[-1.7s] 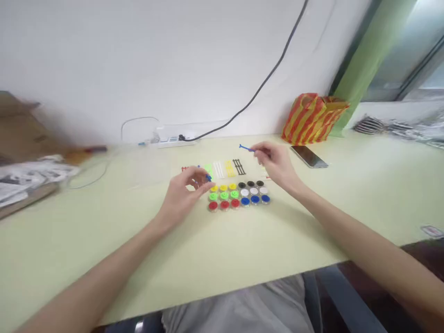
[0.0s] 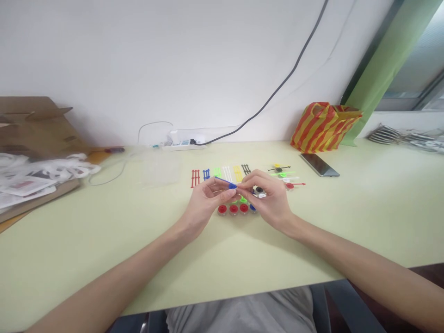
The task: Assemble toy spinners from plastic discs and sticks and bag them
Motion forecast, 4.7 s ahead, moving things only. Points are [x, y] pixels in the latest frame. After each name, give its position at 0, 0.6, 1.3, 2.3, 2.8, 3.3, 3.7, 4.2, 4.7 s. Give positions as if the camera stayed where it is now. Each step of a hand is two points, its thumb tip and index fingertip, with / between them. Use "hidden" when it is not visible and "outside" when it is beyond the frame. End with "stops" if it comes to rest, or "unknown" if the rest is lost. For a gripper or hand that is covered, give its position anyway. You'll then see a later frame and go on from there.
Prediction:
blue plastic arrow stick: [229, 183] [226, 182] [229, 186] [228, 185] [229, 191] [259, 174] [298, 190] [299, 192] [295, 189]
blue plastic disc: [232, 187] [229, 186] [234, 190] [231, 187] [231, 193] [261, 174] [298, 191] [298, 194] [295, 191]
left hand: [237, 193]/[233, 188] [234, 189]/[232, 188] [243, 198]/[239, 193] [239, 196]/[234, 185] [237, 199]/[240, 193] [235, 194]/[239, 187] [223, 192]/[234, 194] [225, 195]/[235, 198] [224, 196]/[235, 199]
right hand: [239, 189]/[239, 194] [240, 190]/[230, 187] [242, 194]/[235, 191] [243, 193]/[232, 187] [237, 193]/[235, 193] [263, 174]/[261, 176] [298, 197]/[296, 191] [299, 200]/[298, 192] [297, 193]/[294, 189]

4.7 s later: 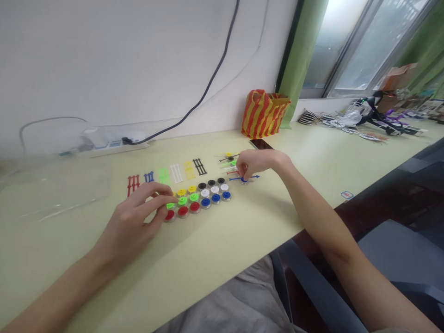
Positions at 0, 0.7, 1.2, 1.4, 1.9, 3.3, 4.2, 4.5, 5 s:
blue plastic arrow stick: [244, 178] [243, 179] [243, 179] [243, 179] [243, 179] [243, 179] [243, 179] [243, 179] [231, 164]
blue plastic disc: [245, 179] [243, 180] [243, 180] [243, 180] [243, 180] [243, 180] [243, 180] [243, 180] [233, 166]
clear plastic bag: [74, 186] [74, 186] [74, 186] [68, 193] [67, 194] [168, 177] [169, 185] [169, 184] [173, 189]
left hand: [164, 205]/[179, 206] [156, 201]/[171, 202] [55, 191]/[69, 180] [69, 191]/[64, 184] [77, 197]/[82, 195] [146, 183]/[136, 194] [148, 192]/[160, 161] [152, 193]/[160, 161] [157, 197]/[168, 167]
right hand: [248, 181]/[245, 178] [242, 176]/[242, 172] [226, 167]/[229, 170] [226, 169]/[229, 173] [227, 173]/[229, 176] [196, 182]/[193, 160] [227, 162]/[227, 159] [252, 179]/[256, 177] [235, 168]/[244, 171]

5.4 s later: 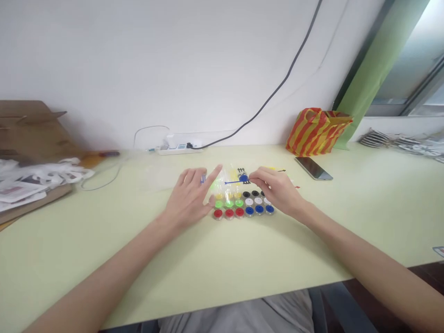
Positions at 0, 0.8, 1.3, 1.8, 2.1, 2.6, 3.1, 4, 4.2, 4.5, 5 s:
blue plastic arrow stick: [241, 180] [238, 185] [235, 192] [237, 188] [232, 191] [231, 226] [263, 241] [268, 244] [266, 242] [260, 188] [253, 179]
blue plastic disc: [243, 178] [239, 182] [236, 188] [239, 185] [235, 191] [232, 224] [263, 237] [265, 238] [264, 236] [261, 189] [253, 180]
clear plastic bag: [222, 189] [224, 194] [224, 200] [223, 191] [222, 191] [224, 201] [219, 183] [215, 182] [215, 182] [219, 184] [223, 188]
left hand: [212, 193]/[221, 167] [212, 191]/[232, 172] [217, 196]/[233, 175] [219, 191]/[225, 171] [216, 190]/[223, 169] [222, 192]/[229, 179] [208, 182]/[218, 171] [204, 180]/[209, 187] [205, 181]/[210, 187] [210, 183]/[216, 183] [213, 185]/[216, 191]
right hand: [255, 179]/[251, 185] [249, 182]/[247, 187] [245, 189]/[243, 193] [250, 186]/[246, 191] [251, 196]/[240, 202] [242, 201]/[230, 203] [251, 225]/[257, 228] [267, 243]/[267, 242] [266, 244]/[266, 240] [256, 181]/[263, 185] [258, 176]/[259, 178]

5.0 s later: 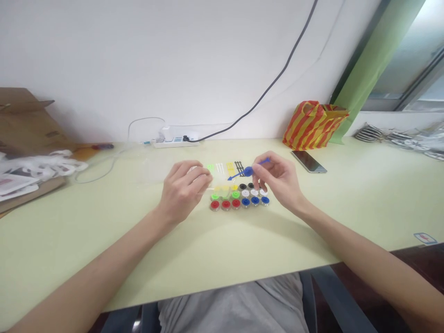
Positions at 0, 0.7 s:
blue plastic arrow stick: [248, 170] [234, 182]
blue plastic disc: [248, 171] [233, 185]
right hand: [253, 167]/[255, 169] [245, 188]/[234, 186]

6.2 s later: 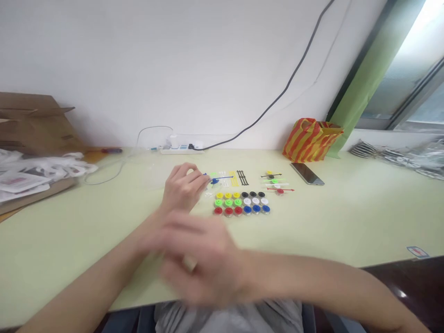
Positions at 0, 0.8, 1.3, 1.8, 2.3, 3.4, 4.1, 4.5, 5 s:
blue plastic arrow stick: [217, 179] [225, 183] [226, 185] [230, 180] [225, 188] [208, 207] [200, 221] [182, 230] [229, 200]
blue plastic disc: [214, 181] [223, 184] [223, 185] [228, 184] [223, 191] [210, 207] [199, 223] [182, 233] [230, 200]
clear plastic bag: [219, 183] [225, 190] [226, 192] [228, 190] [226, 199] [199, 214] [191, 227] [187, 225] [225, 184]
left hand: [209, 179]/[210, 181] [221, 188]/[225, 182] [226, 190]/[227, 183] [228, 193]/[229, 181] [221, 186]/[229, 186] [218, 188]/[210, 199] [225, 190]/[213, 209] [220, 181]/[209, 200] [223, 207]/[227, 205]
right hand: [174, 246]/[139, 249] [240, 184]/[234, 188] [240, 188]/[233, 192] [246, 179]/[240, 184] [240, 184]/[234, 191] [226, 198]/[223, 201] [219, 214]/[215, 223] [219, 225]/[203, 230] [247, 169]/[244, 166]

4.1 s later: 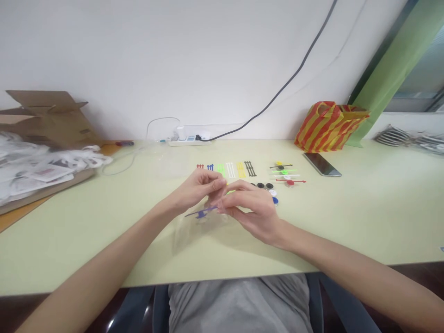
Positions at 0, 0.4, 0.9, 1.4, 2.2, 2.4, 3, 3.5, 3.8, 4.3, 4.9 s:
blue plastic arrow stick: [202, 212] [185, 220] [233, 191] [227, 176] [227, 173] [227, 183] [214, 208] [212, 193] [216, 186] [215, 186] [200, 183]
blue plastic disc: [201, 215] [186, 223] [233, 191] [228, 177] [226, 173] [226, 183] [215, 209] [213, 195] [216, 188] [216, 187] [200, 181]
clear plastic bag: [194, 217] [191, 215] [228, 175] [222, 158] [219, 158] [226, 164] [220, 193] [220, 177] [220, 171] [226, 169] [219, 170]
red toy spinner: [290, 182] [290, 182] [290, 182] [290, 182] [297, 170] [282, 140] [272, 151] [271, 167] [263, 170] [266, 168] [265, 162]
left hand: [229, 181]/[217, 200] [223, 172]/[213, 191] [226, 199]/[231, 196] [225, 179]/[226, 168] [219, 170]/[223, 170] [221, 176]/[226, 169] [217, 190]/[223, 192] [207, 179]/[217, 179] [209, 187]/[216, 173] [212, 179]/[214, 176] [201, 161]/[197, 163]
right hand: [221, 205]/[217, 214] [222, 217]/[205, 221] [252, 159]/[248, 156] [282, 158]/[273, 161] [309, 168]/[310, 170] [298, 134]/[299, 139] [280, 141]/[281, 152] [270, 148]/[267, 153] [255, 162]/[259, 156] [257, 158]/[259, 165] [259, 160]/[257, 153]

